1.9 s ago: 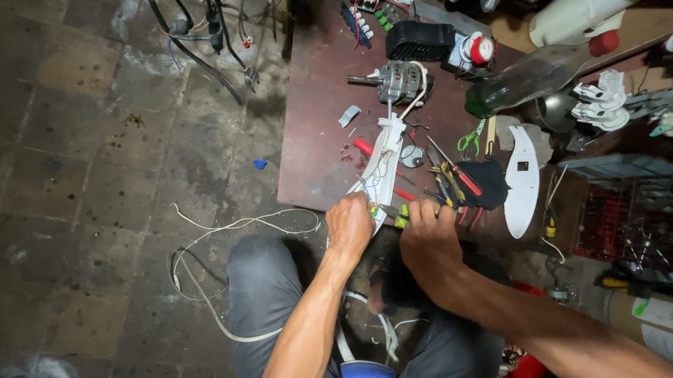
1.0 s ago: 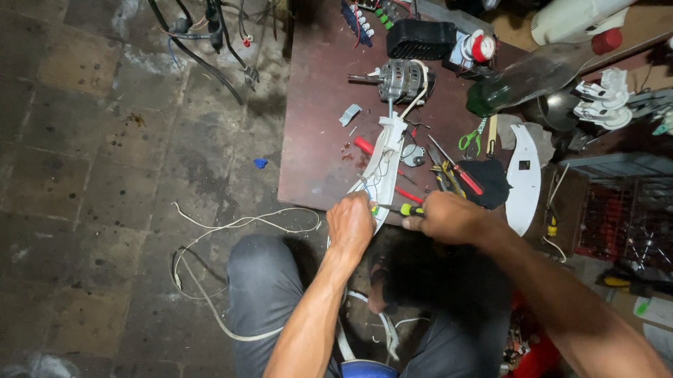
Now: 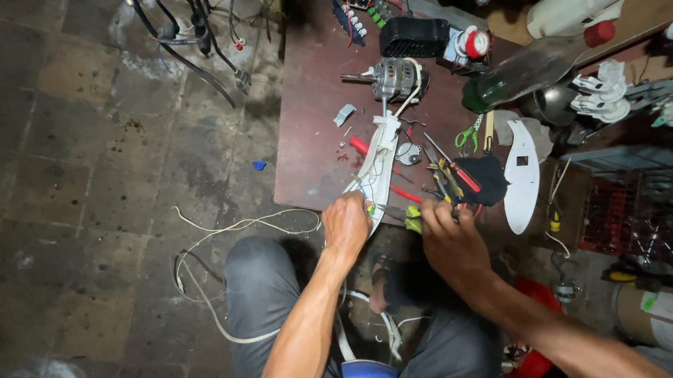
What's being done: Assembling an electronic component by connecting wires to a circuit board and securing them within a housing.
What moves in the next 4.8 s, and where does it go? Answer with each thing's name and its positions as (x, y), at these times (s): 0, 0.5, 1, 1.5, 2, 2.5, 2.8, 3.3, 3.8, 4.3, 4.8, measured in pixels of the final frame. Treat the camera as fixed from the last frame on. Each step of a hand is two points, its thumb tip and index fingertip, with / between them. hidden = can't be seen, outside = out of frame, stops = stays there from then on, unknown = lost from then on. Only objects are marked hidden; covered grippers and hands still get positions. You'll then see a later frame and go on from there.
green-handled long-nose pliers: (412, 217) (409, 214) (410, 213) (408, 220) (400, 229) (415, 225) (404, 216) (396, 210) (388, 208) (384, 208) (394, 207)
right hand: (430, 229)/(430, 218) (426, 222)/(427, 216) (428, 216)/(429, 217) (422, 240)/(426, 234) (401, 238)/(410, 257) (423, 240)/(428, 230) (424, 230)/(424, 214) (415, 213)/(414, 199) (410, 211)/(410, 196) (407, 209)/(406, 194) (405, 211)/(411, 210)

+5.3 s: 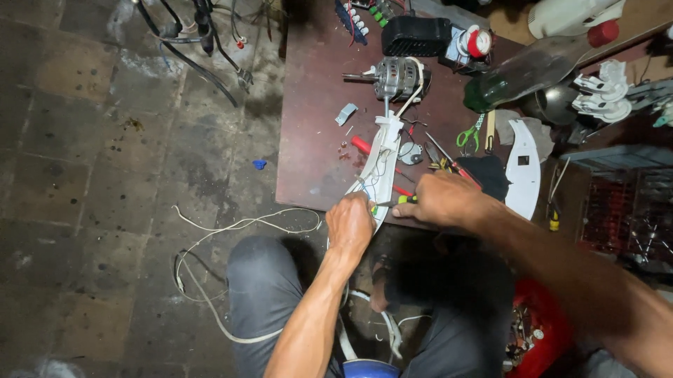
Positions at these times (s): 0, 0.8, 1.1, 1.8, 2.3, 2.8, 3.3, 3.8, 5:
green-handled long-nose pliers: (404, 201) (461, 203) (454, 210) (451, 211) (450, 209) (453, 209) (424, 233) (392, 248) (400, 246)
left hand: (369, 205)/(366, 213) (374, 205)/(366, 207) (386, 211)/(380, 216) (383, 212)/(382, 209) (371, 215)/(374, 211) (382, 213)/(382, 206) (360, 212)/(348, 207) (373, 207)/(361, 204) (380, 207)/(365, 204)
right hand: (388, 215)/(425, 216) (453, 217)/(463, 222) (445, 217)/(448, 222) (442, 218)/(444, 227) (442, 218)/(444, 228) (444, 219)/(444, 226) (419, 251)/(430, 239) (384, 260)/(388, 256) (392, 256)/(386, 269)

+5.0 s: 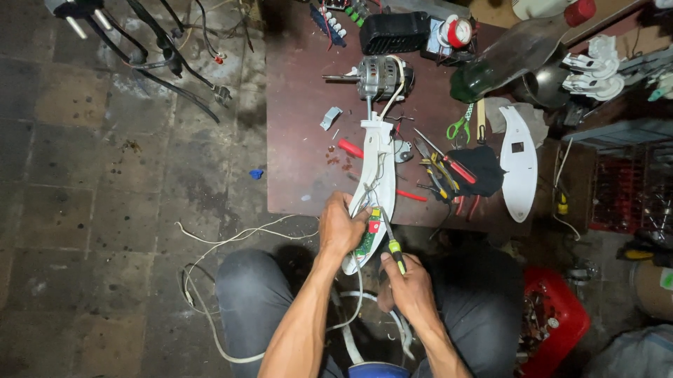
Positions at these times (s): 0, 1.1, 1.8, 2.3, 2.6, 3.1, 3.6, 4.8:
green-handled long-nose pliers: (394, 247) (414, 250) (426, 246) (429, 246) (428, 246) (406, 253) (406, 251) (410, 231)
left hand: (370, 209)/(355, 208) (367, 209)/(340, 194) (384, 209)/(378, 215) (380, 215)/(379, 219) (377, 217)/(377, 222) (360, 216)/(357, 209) (364, 213)/(344, 200) (377, 221)/(353, 191)
right hand: (386, 257)/(382, 271) (411, 260)/(402, 261) (421, 258)/(413, 255) (423, 256)/(416, 251) (420, 259)/(413, 253) (401, 266)/(391, 263) (400, 267)/(407, 253) (425, 244)/(422, 235)

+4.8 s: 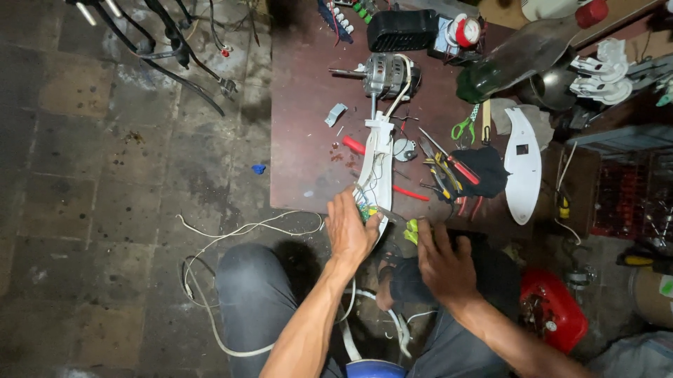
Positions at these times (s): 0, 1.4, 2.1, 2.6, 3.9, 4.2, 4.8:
green-handled long-nose pliers: (411, 230) (405, 244) (396, 246) (398, 241) (392, 243) (394, 242) (398, 242)
left hand: (378, 219)/(356, 188) (378, 217)/(356, 188) (370, 208)/(353, 190) stops
right hand: (426, 243)/(423, 234) (393, 260)/(406, 257) (384, 259)/(398, 262) (389, 248)/(391, 269) (405, 239)/(382, 259) (407, 236)/(388, 256) (410, 232)/(402, 258)

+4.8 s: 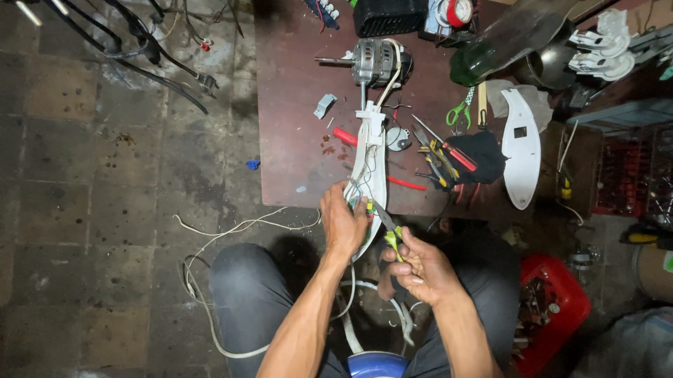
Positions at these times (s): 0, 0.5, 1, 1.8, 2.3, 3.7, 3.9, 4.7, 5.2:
green-handled long-nose pliers: (393, 235) (394, 239) (391, 236) (388, 237) (391, 236) (498, 142) (511, 144) (504, 171) (504, 171)
white fan housing with circuit board and motor: (370, 166) (370, 165) (370, 166) (370, 166) (372, 166) (390, 165) (401, 167) (390, 180) (390, 180)
white power cord: (232, 356) (232, 356) (232, 356) (232, 356) (232, 356) (232, 356) (232, 356) (299, 327) (318, 293)
left hand: (365, 201)/(350, 185) (364, 201)/(350, 186) (365, 201)/(350, 186) (365, 201)/(350, 186) (366, 201)/(350, 185) (379, 245)/(370, 250) (395, 245)/(392, 244) (402, 264)/(402, 248) (284, 286)/(267, 278)
right hand: (406, 225)/(398, 252) (400, 240)/(381, 258) (401, 238)/(383, 253) (401, 236)/(385, 256) (400, 231)/(401, 259) (455, 156)/(467, 154) (459, 158)/(470, 150) (400, 224)/(396, 219) (400, 208)/(397, 208)

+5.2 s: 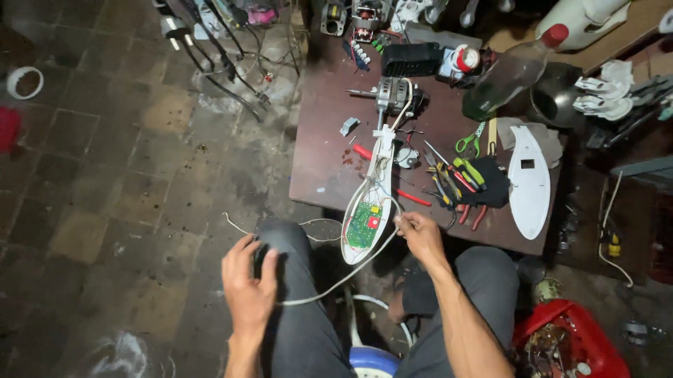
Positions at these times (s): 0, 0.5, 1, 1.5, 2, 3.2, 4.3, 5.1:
white power cord: (321, 296) (346, 289) (377, 290) (370, 276) (370, 283) (347, 282) stops
left hand: (272, 253)/(260, 244) (326, 275)/(323, 274) (346, 315)/(361, 302) (308, 200)/(306, 197) (305, 186)/(307, 184) (319, 202)/(320, 192) (318, 200)/(318, 188) (317, 197)/(318, 185)
right hand: (398, 218)/(397, 220) (389, 197)/(390, 199) (394, 196)/(395, 200) (393, 225)/(394, 223) (397, 225)/(396, 219) (390, 205)/(393, 199) (394, 217)/(398, 218) (360, 233)/(371, 242)

